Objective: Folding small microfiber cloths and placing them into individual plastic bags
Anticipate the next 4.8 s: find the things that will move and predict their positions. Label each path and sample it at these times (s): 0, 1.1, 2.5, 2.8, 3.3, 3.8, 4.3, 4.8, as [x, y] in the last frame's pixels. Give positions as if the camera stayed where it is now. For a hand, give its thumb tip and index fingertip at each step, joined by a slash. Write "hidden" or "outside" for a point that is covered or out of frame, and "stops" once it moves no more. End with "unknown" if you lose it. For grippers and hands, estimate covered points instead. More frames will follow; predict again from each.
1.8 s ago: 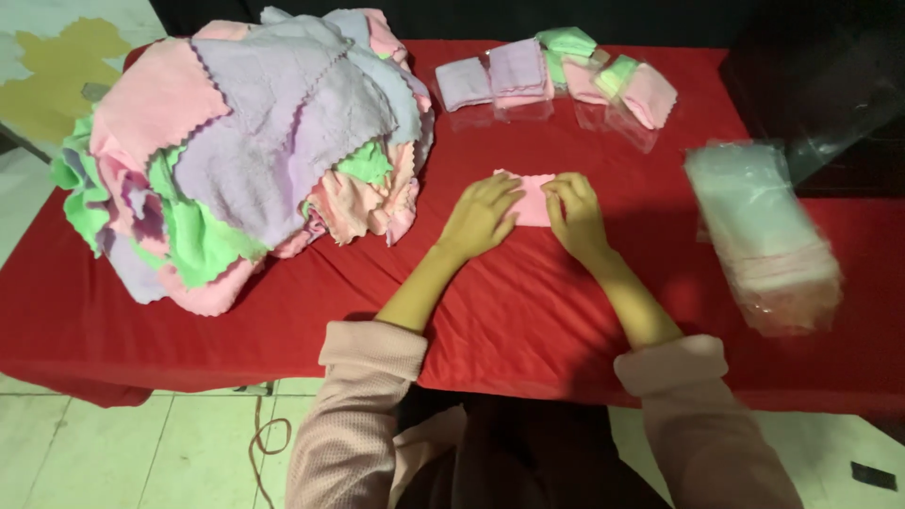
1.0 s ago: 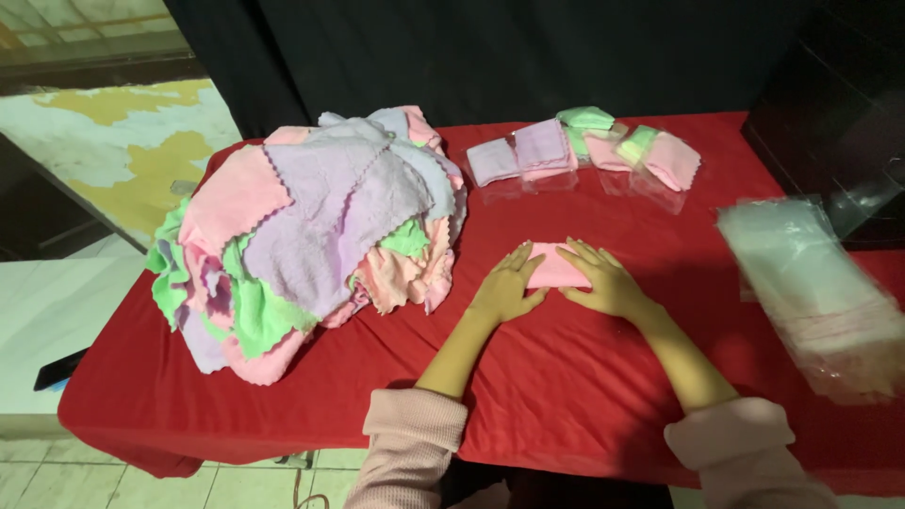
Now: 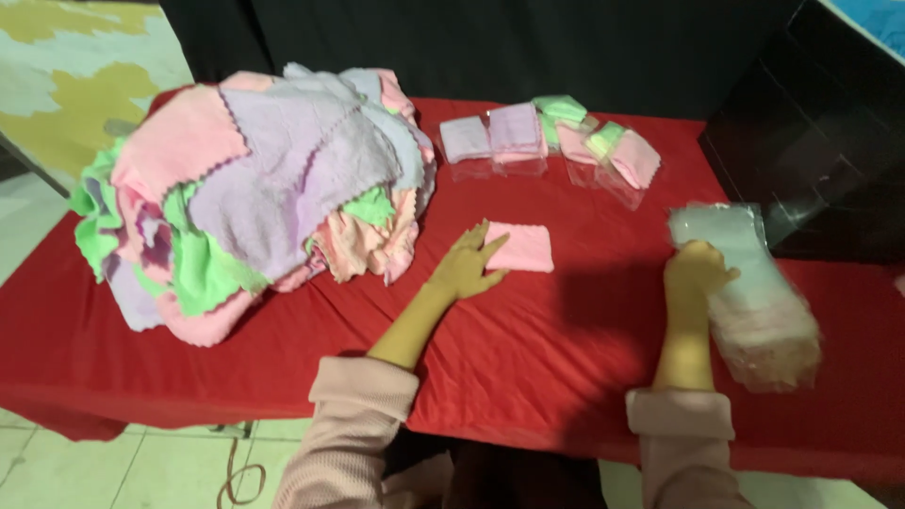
clear plastic bag: [724, 262] [524, 229] [521, 226] [524, 229] [511, 219] [494, 230] stops
left hand: [506, 273]/[509, 234] [502, 237]/[506, 234] [479, 219]/[493, 215] [483, 223]/[493, 211] [514, 245]/[502, 233] [521, 265]/[517, 252] [515, 259]/[514, 250] [516, 258]/[512, 254]
right hand: [696, 252]/[693, 256] [509, 268]/[503, 256] [556, 236]/[557, 223] [562, 233]/[574, 212] [552, 243]/[557, 231] [534, 255]/[542, 235] [545, 248]/[549, 231] [547, 251]/[554, 234]

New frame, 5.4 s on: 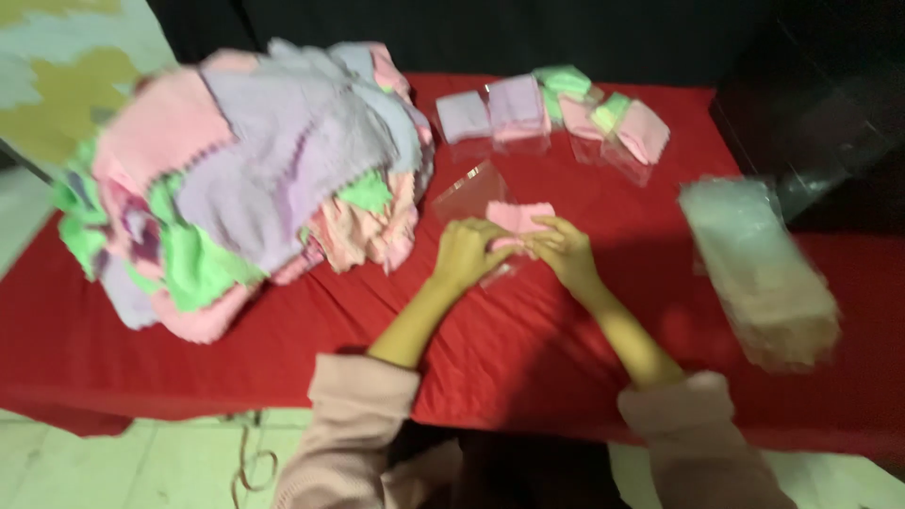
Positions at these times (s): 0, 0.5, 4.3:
clear plastic bag: [482, 212] [492, 208] [464, 236]
left hand: [518, 249]/[512, 239] [517, 244]/[519, 235] [496, 240]/[497, 234]

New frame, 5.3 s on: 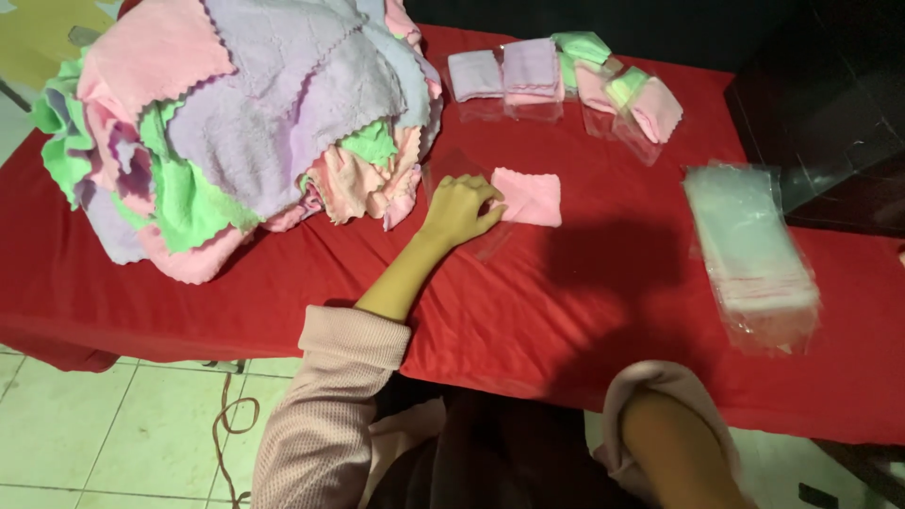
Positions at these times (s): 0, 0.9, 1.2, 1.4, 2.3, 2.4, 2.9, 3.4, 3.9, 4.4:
folded pink cloth: [527, 197] [536, 196] [572, 190] [586, 180] [552, 226] [551, 224] [568, 192] [592, 189] [577, 213] [561, 227]
clear plastic bag: [468, 202] [473, 190] [479, 190] [482, 189] [515, 201] [512, 197] [510, 180] [522, 211] stops
left hand: [502, 211]/[499, 200] [501, 206]/[500, 199] [501, 196]/[503, 192] [501, 195]/[503, 195] [513, 200]/[525, 203] [512, 193]/[524, 203] [505, 185]/[516, 178] [519, 211]/[525, 201] [521, 231]/[531, 213] [525, 250]/[537, 200]
right hand: [624, 276]/[599, 254] [543, 190]/[560, 174] [580, 185]/[592, 169] [581, 174]/[599, 167] [548, 224]/[544, 193] [552, 219]/[550, 191] [576, 189]/[581, 171] [596, 194]/[614, 164] [569, 225]/[566, 198] [549, 237]/[549, 222]

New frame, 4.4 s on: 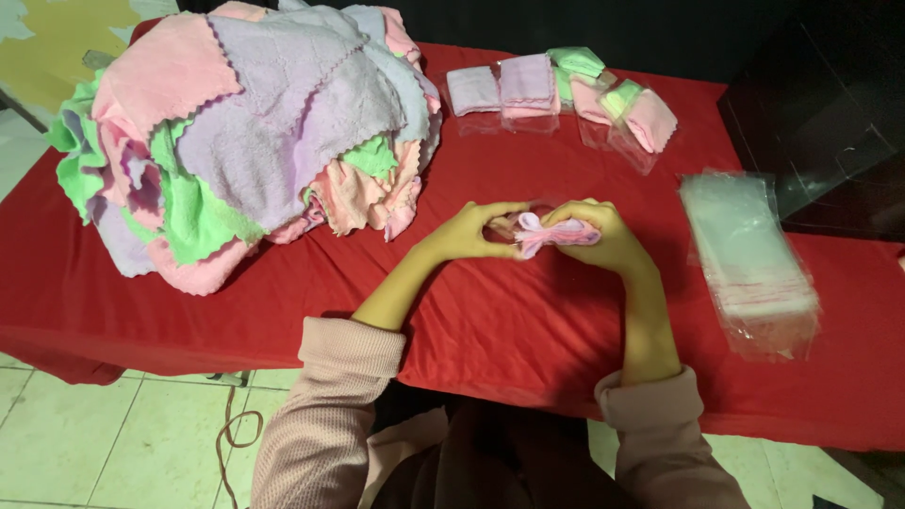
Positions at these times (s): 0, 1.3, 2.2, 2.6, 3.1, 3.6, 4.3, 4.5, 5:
folded pink cloth: [556, 233] [551, 221] [544, 220] [534, 224] [544, 218] [528, 224] [531, 218] [534, 231] [525, 240]
left hand: [521, 257]/[532, 207] [521, 228]/[527, 198] [526, 251]/[534, 195] [524, 250]/[536, 195] [519, 234]/[534, 184] [520, 238]/[536, 184] [515, 227]/[522, 189] [514, 226]/[523, 190] [517, 246]/[531, 213]
right hand: [545, 244]/[544, 229] [544, 223]/[542, 214] [538, 214]/[547, 210] [520, 219]/[554, 215] [534, 205]/[567, 211] [524, 223]/[543, 222] [538, 234]/[546, 220] [531, 249]/[547, 233] [527, 258]/[507, 225]

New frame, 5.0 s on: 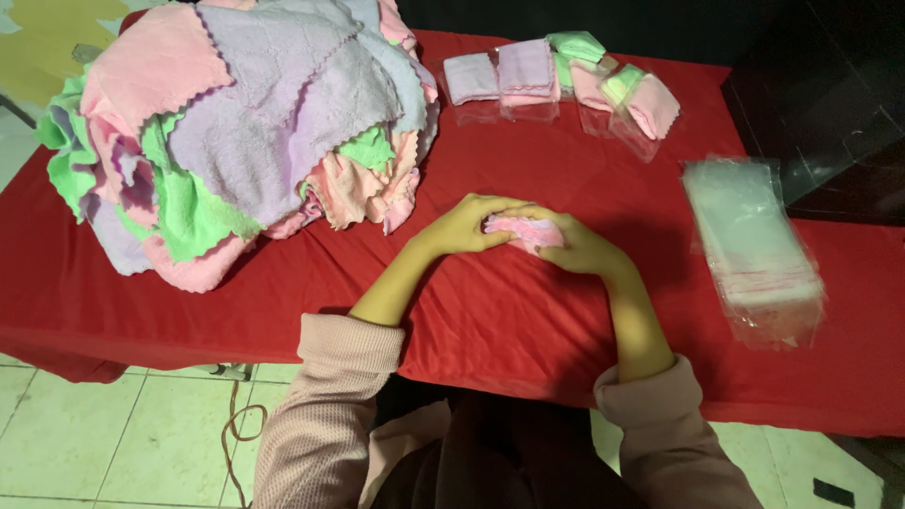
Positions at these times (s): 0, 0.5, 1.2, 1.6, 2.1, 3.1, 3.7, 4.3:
folded pink cloth: [525, 230] [526, 211] [527, 209] [552, 183] [538, 181] [526, 185] [517, 194] [513, 188]
clear plastic bag: [516, 223] [520, 205] [524, 205] [528, 173] [511, 177] [510, 180] [511, 188] [515, 185]
left hand: [516, 237]/[530, 203] [516, 215]/[522, 186] [521, 223]/[523, 190] [492, 180]/[468, 142] [492, 180]/[496, 164] [493, 190]/[499, 160] [497, 197]/[498, 169] [502, 208]/[502, 175]
right hand: [527, 249]/[506, 216] [530, 214]/[538, 188] [535, 216]/[539, 175] [565, 182]/[576, 169] [562, 186]/[575, 170] [560, 189]/[552, 178] [550, 204]/[553, 188] [545, 206]/[549, 189]

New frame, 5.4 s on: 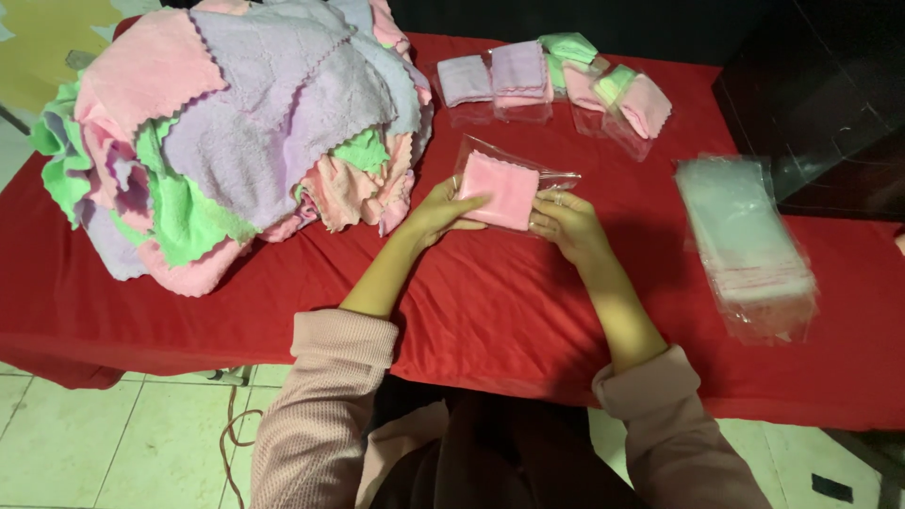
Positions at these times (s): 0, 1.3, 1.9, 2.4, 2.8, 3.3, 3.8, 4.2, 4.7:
folded pink cloth: [498, 191] [576, 90] stops
clear plastic bag: [512, 188] [576, 103] stops
lavender cloth with pink underside: [238, 151] [238, 151] [238, 151] [288, 152] [442, 216] [514, 181] [536, 166] [546, 148] [522, 204]
left hand: [488, 194]/[484, 179] [450, 179]/[451, 167] [359, 124]/[338, 110] [380, 122]/[375, 135] [525, 200]/[515, 199] [464, 183]/[466, 164] [436, 158]/[427, 140] [419, 144]/[433, 132] [444, 173]/[426, 179]
right hand: [535, 200]/[537, 193] [562, 206]/[565, 188] [564, 216]/[569, 194] [551, 205]/[555, 189] [508, 226]/[524, 182] [606, 175]/[602, 165] [650, 165]/[647, 149] [650, 163]/[644, 168] [613, 190]/[628, 197]

